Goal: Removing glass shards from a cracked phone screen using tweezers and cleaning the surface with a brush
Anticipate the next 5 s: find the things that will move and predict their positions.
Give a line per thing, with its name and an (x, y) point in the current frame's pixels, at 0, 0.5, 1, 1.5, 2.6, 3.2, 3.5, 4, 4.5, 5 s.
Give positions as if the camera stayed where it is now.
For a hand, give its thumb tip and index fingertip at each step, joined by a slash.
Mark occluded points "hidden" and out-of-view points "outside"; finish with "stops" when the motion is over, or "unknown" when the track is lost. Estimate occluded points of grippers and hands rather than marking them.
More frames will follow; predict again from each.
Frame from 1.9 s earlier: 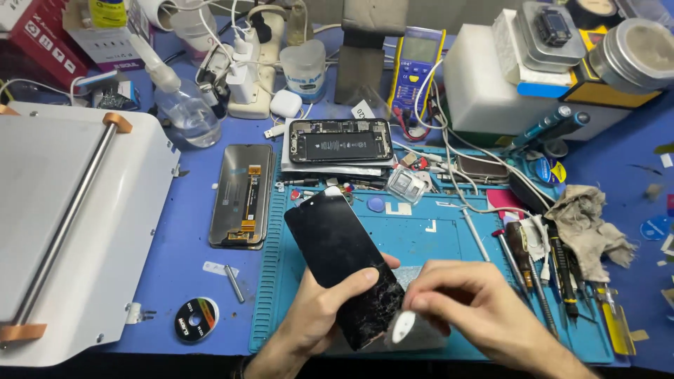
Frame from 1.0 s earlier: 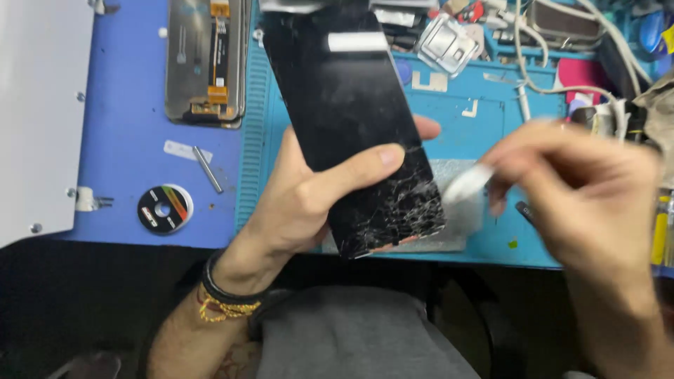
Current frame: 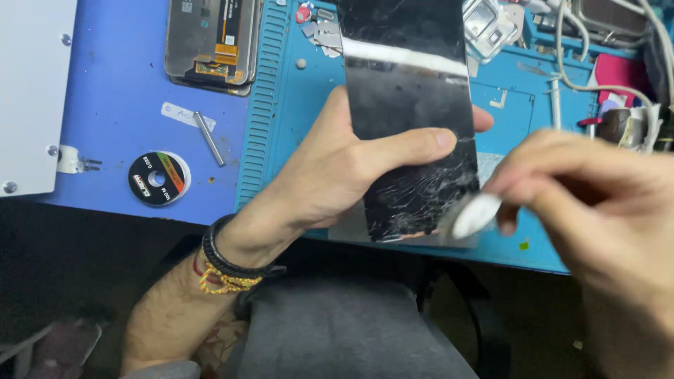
cracked black phone screen: (411, 111) (416, 113) (401, 100) (389, 97) (380, 91) (370, 88) (377, 97) (378, 91) (385, 103) (399, 106)
small white brush: (484, 210) (466, 218) (502, 169) (513, 179) (445, 237) (463, 208) (449, 218) (522, 131) (447, 190) (460, 250)
left hand: (450, 139)/(478, 124) (456, 136)/(481, 118) (452, 106)/(476, 76) (452, 101)/(459, 63) (447, 101)/(436, 51) (446, 109)/(437, 53) (449, 113)/(458, 84) (459, 123)/(459, 70) (457, 137)/(461, 89) (453, 104)/(462, 40)
right hand: (501, 181)/(493, 192) (504, 160)/(496, 168) (526, 143)/(514, 149) (515, 177)/(513, 170) (502, 178)/(497, 190) (473, 199)/(471, 186) (507, 158)/(502, 165) (506, 142)/(504, 148) (485, 157)/(491, 144) (492, 219)/(475, 247)

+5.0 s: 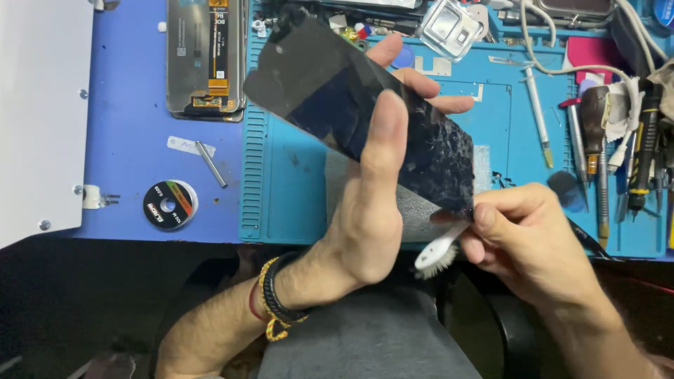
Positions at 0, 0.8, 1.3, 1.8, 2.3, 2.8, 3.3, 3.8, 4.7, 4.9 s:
cracked black phone screen: (363, 114) (402, 122) (469, 198) (433, 157) (457, 169) (413, 133) (424, 130) (416, 133) (436, 140) (416, 130)
small white brush: (448, 241) (482, 218) (586, 182) (579, 128) (577, 160) (588, 130) (576, 186) (493, 216) (525, 184) (584, 150)
left hand: (384, 105)/(405, 49) (318, 135)/(451, 131) (434, 194)/(453, 111) (431, 109)/(440, 67) (461, 125)/(466, 72) (396, 93)/(394, 47) (406, 87)/(401, 27) (434, 109)/(403, 52) (445, 111)/(407, 49) (428, 109)/(346, 41)
right hand: (472, 207)/(464, 237) (541, 189)/(548, 226) (588, 130)/(570, 152) (619, 115)/(590, 108) (604, 126)/(569, 131) (617, 117)/(591, 117) (607, 159)/(574, 167) (512, 181)/(495, 198) (568, 145)/(538, 155) (582, 148)/(574, 137)

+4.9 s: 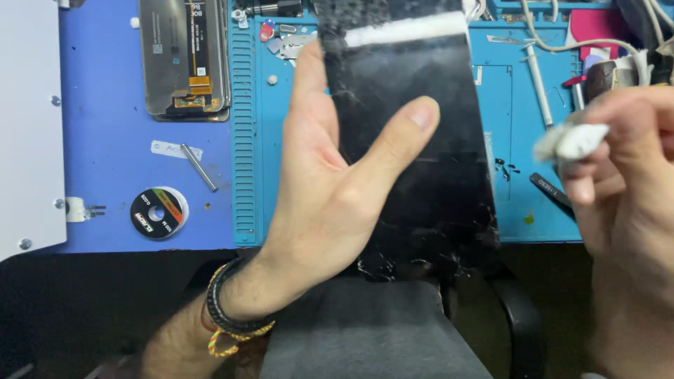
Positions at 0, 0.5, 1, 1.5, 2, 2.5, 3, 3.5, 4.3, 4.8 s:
cracked black phone screen: (411, 126) (413, 134) (413, 132) (417, 137) (412, 131) (414, 133) (419, 140) (405, 136) (415, 128) (411, 129)
small white brush: (592, 136) (524, 136) (511, 152) (497, 168) (484, 184) (510, 169) (509, 167) (561, 197) (557, 175) (556, 217)
left hand: (423, 104)/(330, 31) (426, 111)/(377, 32) (434, 117)/(393, 55) (440, 124)/(384, 59) (430, 113)/(387, 57) (438, 120)/(374, 48) (436, 119)/(404, 70) (422, 118)/(389, 60) (433, 112)/(397, 47) (431, 110)/(392, 50)
right hand: (590, 134)/(581, 123) (563, 125)/(541, 129) (491, 175)/(479, 178) (484, 171)/(487, 195) (480, 167)/(477, 181) (479, 166)/(481, 185) (488, 167)/(487, 190) (564, 186)/(553, 191) (541, 175)/(541, 164) (486, 214)/(474, 216)

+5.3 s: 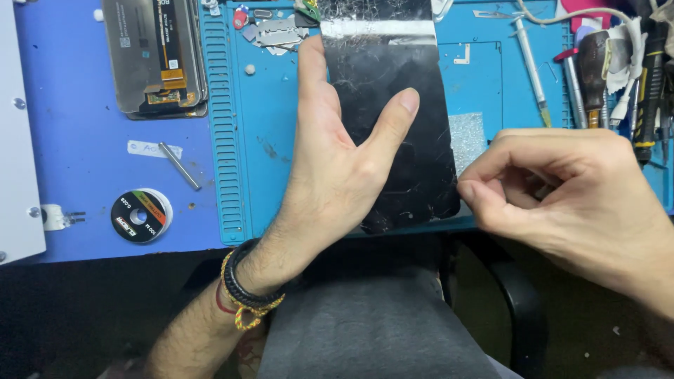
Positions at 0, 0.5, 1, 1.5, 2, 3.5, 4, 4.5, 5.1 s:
cracked black phone screen: (388, 108) (377, 104) (394, 109) (399, 114) (389, 109) (389, 107) (399, 109) (406, 109) (394, 110)
small white brush: hidden hidden hidden (574, 184) (521, 169) (560, 164) (556, 164) (568, 174) (528, 151)
left hand: (410, 93)/(361, 30) (389, 79)/(339, 24) (407, 85)/(371, 34) (411, 85)/(371, 36) (413, 93)/(347, 20) (403, 84)/(363, 35) (415, 86)/(376, 38) (421, 88)/(378, 38) (416, 93)/(368, 44)
right hand: (466, 192)/(468, 208) (482, 173)/(472, 191) (500, 184)/(533, 179) (508, 183)/(514, 170) (453, 181)/(464, 187) (504, 168)/(516, 164) (513, 165)/(505, 155) (511, 163)/(514, 165) (455, 162)/(483, 187)

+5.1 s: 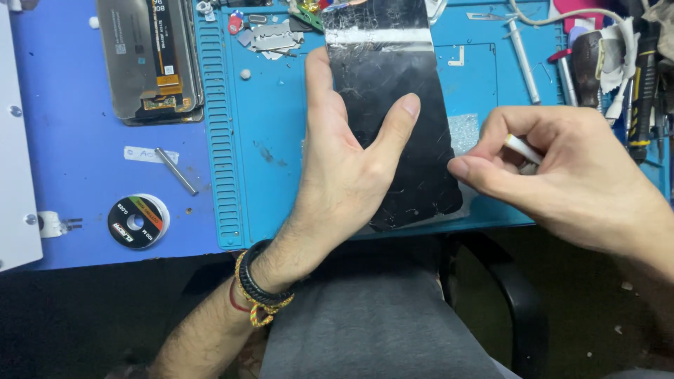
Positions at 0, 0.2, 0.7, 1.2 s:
cracked black phone screen: (390, 111) (386, 110) (401, 114) (415, 125)
small white brush: (524, 149) (517, 145) (527, 156) (534, 169)
left hand: (412, 93)/(362, 45) (406, 92)/(362, 47) (415, 94)/(374, 50) (429, 102)/(390, 65)
right hand: (452, 161)/(481, 186) (449, 157)/(479, 183) (463, 158)/(477, 179) (475, 170)/(497, 195)

